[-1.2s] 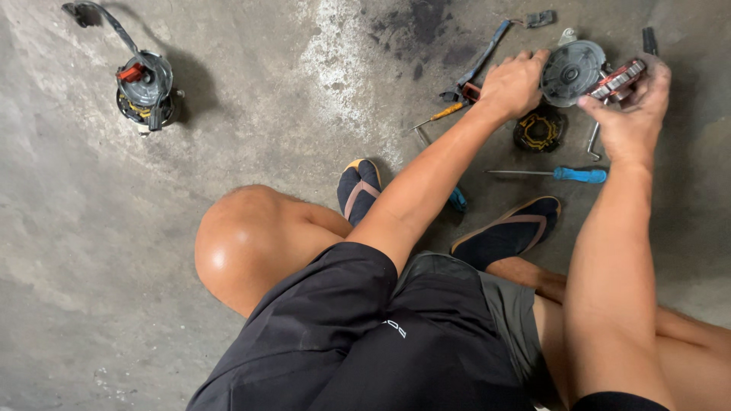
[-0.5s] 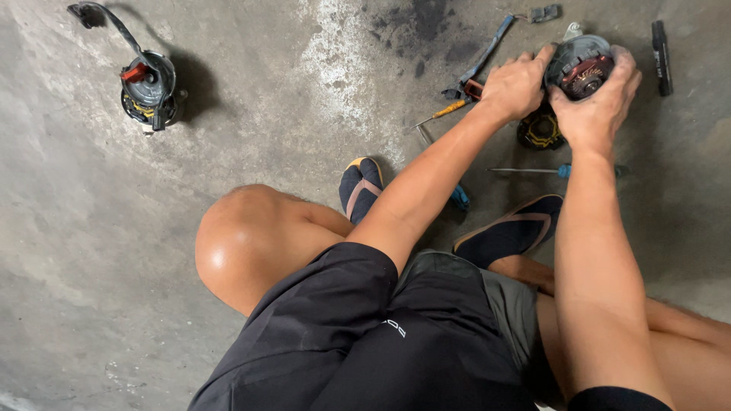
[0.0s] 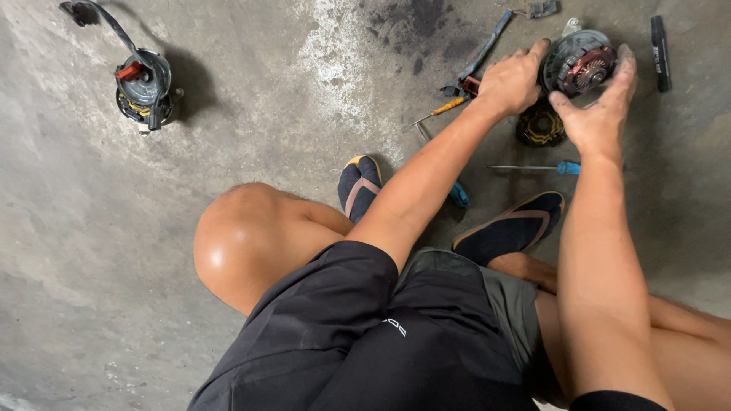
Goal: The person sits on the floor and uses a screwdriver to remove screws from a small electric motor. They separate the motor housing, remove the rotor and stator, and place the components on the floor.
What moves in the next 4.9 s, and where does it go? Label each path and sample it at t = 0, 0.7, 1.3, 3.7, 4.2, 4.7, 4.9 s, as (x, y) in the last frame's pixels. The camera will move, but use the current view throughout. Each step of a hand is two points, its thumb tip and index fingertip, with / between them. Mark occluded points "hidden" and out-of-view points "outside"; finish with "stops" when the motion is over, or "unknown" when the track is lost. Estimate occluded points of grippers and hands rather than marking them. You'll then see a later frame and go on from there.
black and yellow brush plate: (541, 124) (542, 122) (570, 126) (595, 78) stops
grey motor cover with red clip: (144, 75) (144, 75) (144, 75) (151, 72) (154, 60) (269, 36) (280, 37)
left hand: (536, 87)/(546, 30) (528, 68)/(526, 24) (529, 64)/(521, 25) (188, 78)/(142, 69) (181, 66)/(130, 47) (296, 39)/(250, 25) (304, 45)/(258, 25)
right hand: (555, 101)/(628, 50) (517, 138)/(584, 119) (533, 126)/(610, 116) (444, 155)/(454, 132) (448, 165)/(460, 142) (462, 140)/(466, 116) (477, 111)/(463, 73)

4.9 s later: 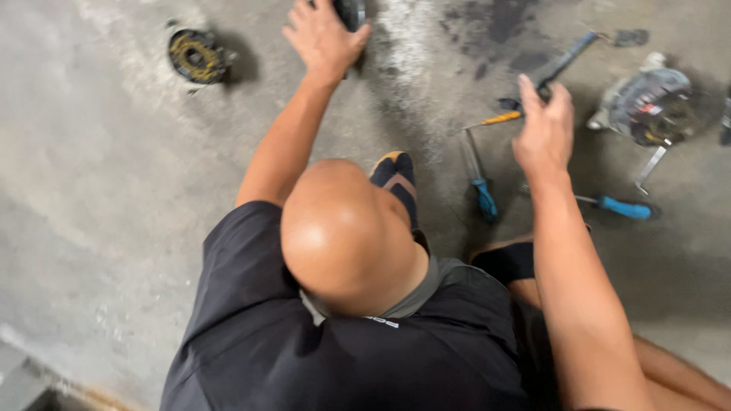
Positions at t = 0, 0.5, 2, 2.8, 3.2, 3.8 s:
blue cable with connector and red clip: (567, 59) (583, 55) (620, 96) stops
left hand: (365, 25)/outside (368, 29)/outside (362, 29)/outside (220, 57)/(145, 52) (241, 56)/(158, 26) (235, 73)/(169, 38)
right hand: (530, 129)/(526, 88) (545, 100)/(542, 93) (582, 150)/(594, 134) unknown

